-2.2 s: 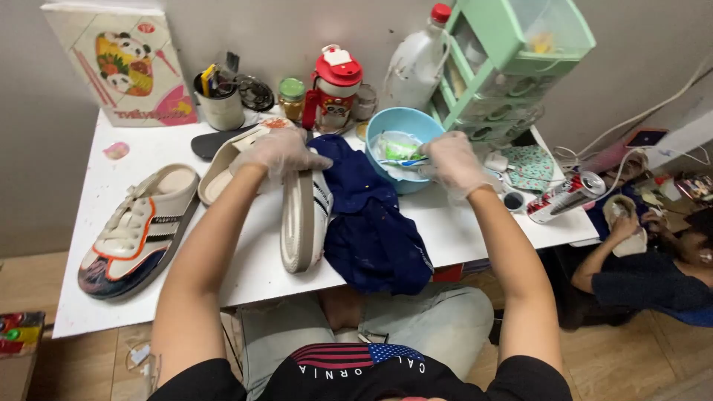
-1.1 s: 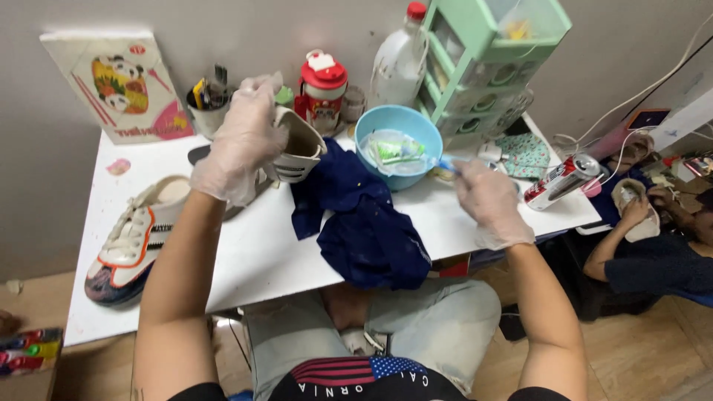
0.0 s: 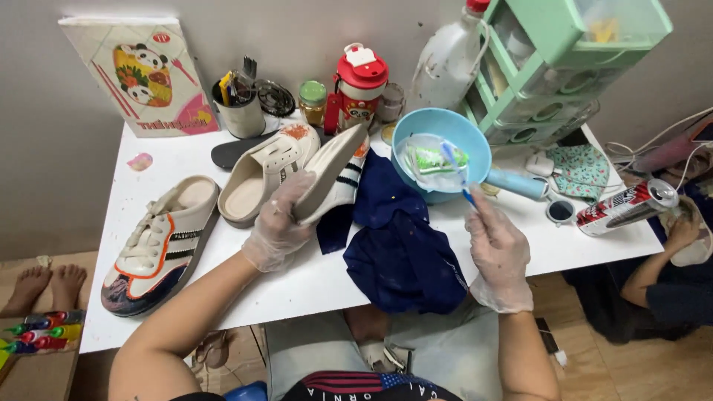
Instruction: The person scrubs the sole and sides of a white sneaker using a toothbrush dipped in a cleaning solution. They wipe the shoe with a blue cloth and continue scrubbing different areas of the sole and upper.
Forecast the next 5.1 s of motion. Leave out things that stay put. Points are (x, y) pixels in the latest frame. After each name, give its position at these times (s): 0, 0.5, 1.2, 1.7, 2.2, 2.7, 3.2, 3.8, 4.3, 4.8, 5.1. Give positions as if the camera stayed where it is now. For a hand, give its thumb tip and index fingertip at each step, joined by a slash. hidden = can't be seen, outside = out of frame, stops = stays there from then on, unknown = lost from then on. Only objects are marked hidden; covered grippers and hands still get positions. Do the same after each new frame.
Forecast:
white sneaker with black stripes and orange toe: (332, 178) (333, 183) (347, 202) (340, 201) (336, 197) (336, 199) (333, 200) (333, 198) (338, 198) (343, 184) (345, 187)
blue and white toothbrush: (462, 182) (450, 185) (471, 191) (465, 195) (376, 214) (359, 237) (404, 209) (403, 195) (471, 165) (497, 155) (488, 168)
left hand: (321, 201)/(309, 189) (312, 210)/(301, 192) (304, 245)/(306, 213) (302, 239)/(302, 205) (305, 225)/(302, 199) (302, 235)/(300, 202) (304, 229)/(301, 202) (309, 230)/(302, 199) (306, 231)/(298, 202) (301, 216)/(303, 182) (300, 212)/(299, 181)
right hand: (470, 214)/(472, 187) (456, 214)/(459, 196) (467, 223)/(482, 203) (465, 218)/(470, 204) (378, 244)/(380, 225) (357, 266)/(357, 248) (403, 237)/(407, 221) (406, 220)/(408, 203) (475, 191)/(481, 167) (507, 172)/(533, 184) (509, 178)/(523, 186)

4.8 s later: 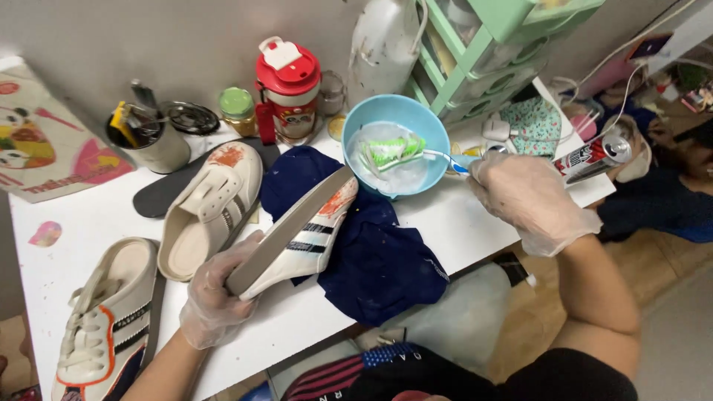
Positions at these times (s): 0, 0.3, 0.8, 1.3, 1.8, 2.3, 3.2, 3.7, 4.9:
white sneaker with black stripes and orange toe: (297, 236) (300, 237) (299, 238) (295, 240) (297, 239) (293, 252) (293, 268) stops
blue and white toothbrush: (452, 164) (446, 176) (435, 184) (394, 171) (412, 198) (436, 214) (368, 225) (324, 273) (335, 266)
left hand: (259, 285)/(251, 251) (257, 285)/(245, 250) (252, 296)/(244, 253) (254, 300)/(238, 254) (260, 283)/(242, 250) (262, 299)/(228, 274) (269, 313)/(246, 286) stops
right hand: (466, 182)/(495, 190) (469, 185)/(484, 190) (513, 162)/(492, 183) (408, 174)/(410, 171) (428, 206)/(419, 197) (446, 233)/(448, 214) (383, 252)/(381, 232) (344, 298)/(343, 284) (351, 298)/(351, 286)

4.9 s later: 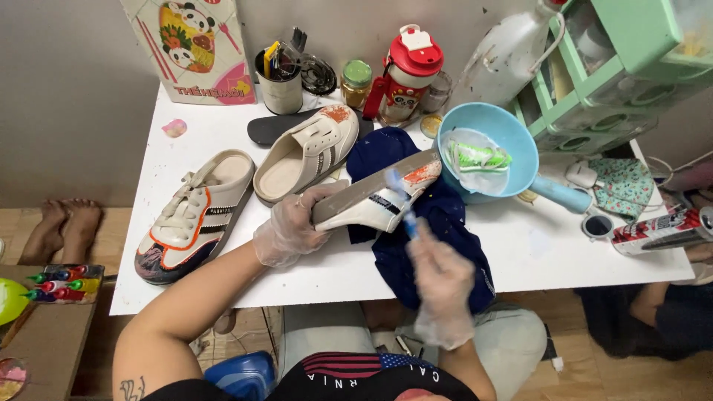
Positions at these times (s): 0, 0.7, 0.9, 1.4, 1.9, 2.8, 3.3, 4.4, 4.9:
white sneaker with black stripes and orange toe: (377, 194) (377, 190) (373, 187) (368, 182) (372, 184) (373, 184) (376, 180) stops
blue and white toothbrush: (407, 212) (394, 234) (436, 205) (480, 218) (527, 200) (538, 199) (543, 176) (509, 148) (503, 157)
left hand: (338, 225)/(330, 194) (337, 214)/(330, 182) (336, 215)/(327, 183) (333, 213)/(317, 177) (336, 216)/(320, 183) (329, 216)/(314, 187) (335, 213)/(322, 178) (340, 192)/(334, 166) (335, 198)/(332, 169)
right hand: (410, 244)/(414, 233) (404, 263)/(401, 253) (441, 233)/(438, 229) (478, 229)/(483, 221) (516, 222)/(531, 211) (534, 218)/(549, 207) (555, 191)/(553, 188) (527, 160)/(521, 151) (507, 165)/(501, 154)

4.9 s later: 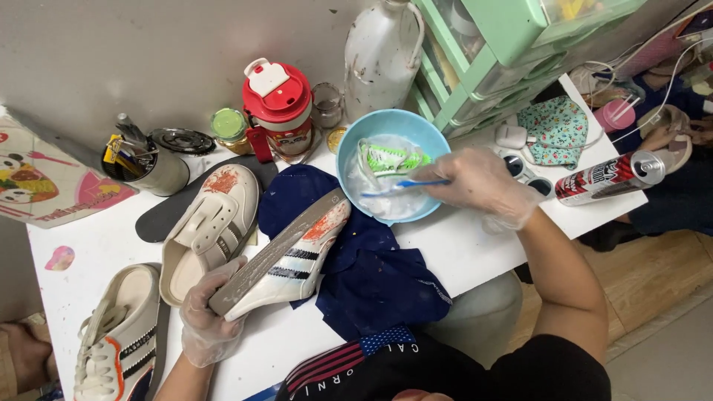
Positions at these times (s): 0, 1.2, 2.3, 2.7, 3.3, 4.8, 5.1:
blue and white toothbrush: (410, 184) (417, 209) (441, 214) (451, 226) (426, 246) (335, 287) (337, 280)
left hand: (241, 306)/(226, 276) (239, 313)/(223, 275) (250, 304)/(226, 278) (253, 301)/(228, 275) (255, 305)/(229, 282) stops
right hand: (416, 193)/(408, 179) (437, 213)/(437, 212) (461, 226)/(461, 238) (469, 256)/(463, 252) (439, 266)/(430, 263) (356, 313)/(355, 303) (355, 305)/(353, 293)

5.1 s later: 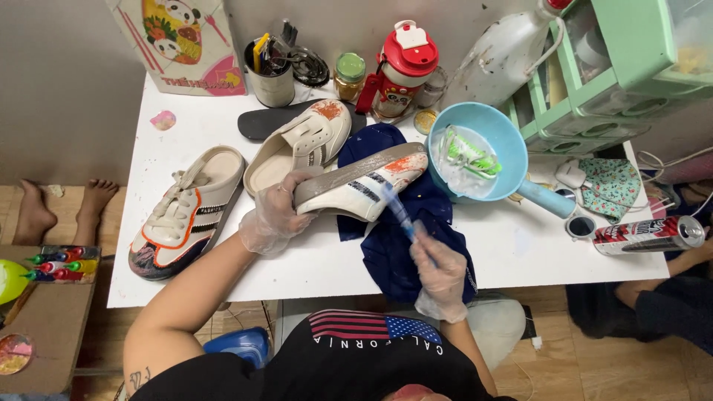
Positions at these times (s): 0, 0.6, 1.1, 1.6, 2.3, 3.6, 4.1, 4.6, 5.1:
white sneaker with black stripes and orange toe: (360, 184) (358, 180) (358, 176) (358, 176) (360, 175) (355, 165) (358, 179) (364, 185) (365, 185)
blue and white toothbrush: (403, 218) (411, 206) (425, 196) (430, 196) (420, 192) (424, 176) (406, 197) (379, 210) (435, 181)
left hand: (317, 217)/(307, 179) (315, 213)/(303, 173) (322, 206)/(303, 156) (323, 208)/(302, 156) (321, 209)/(304, 160) (314, 183)/(299, 149) (324, 206)/(316, 166) (323, 211)/(311, 186) (324, 203)/(314, 183)
right hand: (409, 246)/(415, 233) (416, 233)/(416, 221) (425, 224)/(429, 208) (428, 223)/(432, 207) (424, 221)/(424, 210) (425, 203)/(429, 187) (406, 218)/(411, 204) (389, 235)/(393, 220) (437, 214)/(440, 200)

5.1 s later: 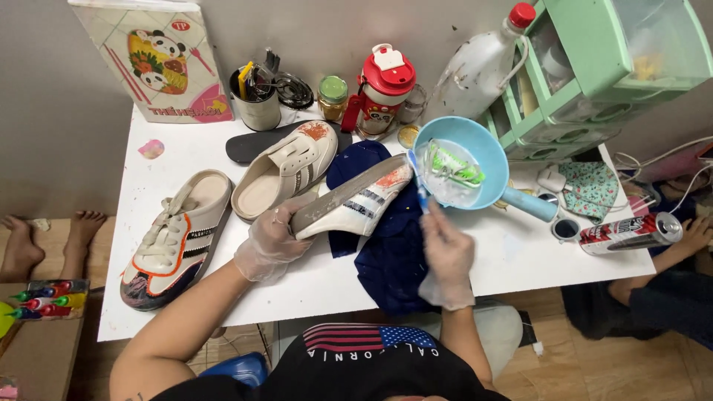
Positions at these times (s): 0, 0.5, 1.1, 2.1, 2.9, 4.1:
blue and white toothbrush: (421, 192) (334, 242) (350, 221) (347, 230) (382, 211) (475, 191)
right hand: (425, 223)/(428, 209) (356, 273)/(354, 260) (363, 250)/(360, 241) (365, 260)/(366, 248) (386, 232)/(386, 224) (489, 197)/(488, 190)

